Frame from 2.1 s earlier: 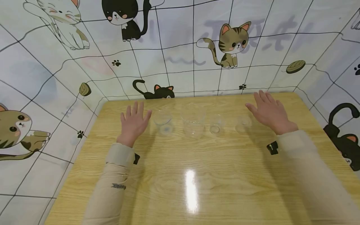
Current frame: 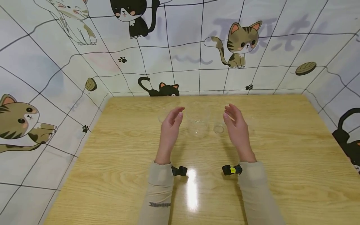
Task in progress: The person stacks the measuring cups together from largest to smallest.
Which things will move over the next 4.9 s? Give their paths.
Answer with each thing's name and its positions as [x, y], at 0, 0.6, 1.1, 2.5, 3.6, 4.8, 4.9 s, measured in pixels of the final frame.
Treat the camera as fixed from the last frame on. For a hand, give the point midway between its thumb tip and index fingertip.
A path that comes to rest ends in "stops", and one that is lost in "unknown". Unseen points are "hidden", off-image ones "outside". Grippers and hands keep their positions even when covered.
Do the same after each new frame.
left hand: [185, 110] [187, 113] [190, 115] [190, 117] [191, 117] [191, 119] [192, 120]
right hand: [229, 109] [216, 113] [211, 117] [209, 118] [209, 118] [207, 121] [206, 122]

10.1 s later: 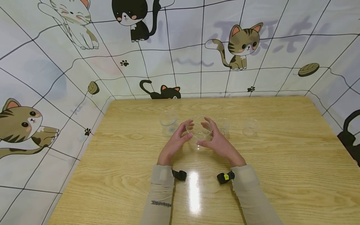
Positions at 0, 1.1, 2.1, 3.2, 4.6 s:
left hand: [195, 126] [186, 124] [165, 127] [153, 120] [165, 118]

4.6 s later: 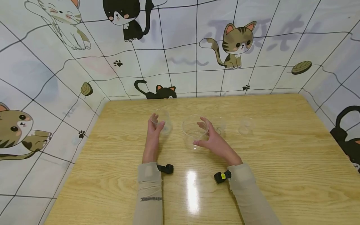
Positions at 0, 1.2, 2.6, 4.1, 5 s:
medium clear plastic measuring cup: [164, 123] [164, 124] [166, 129] [169, 130] [170, 130]
left hand: [160, 118] [164, 119] [166, 123] [170, 124] [170, 124]

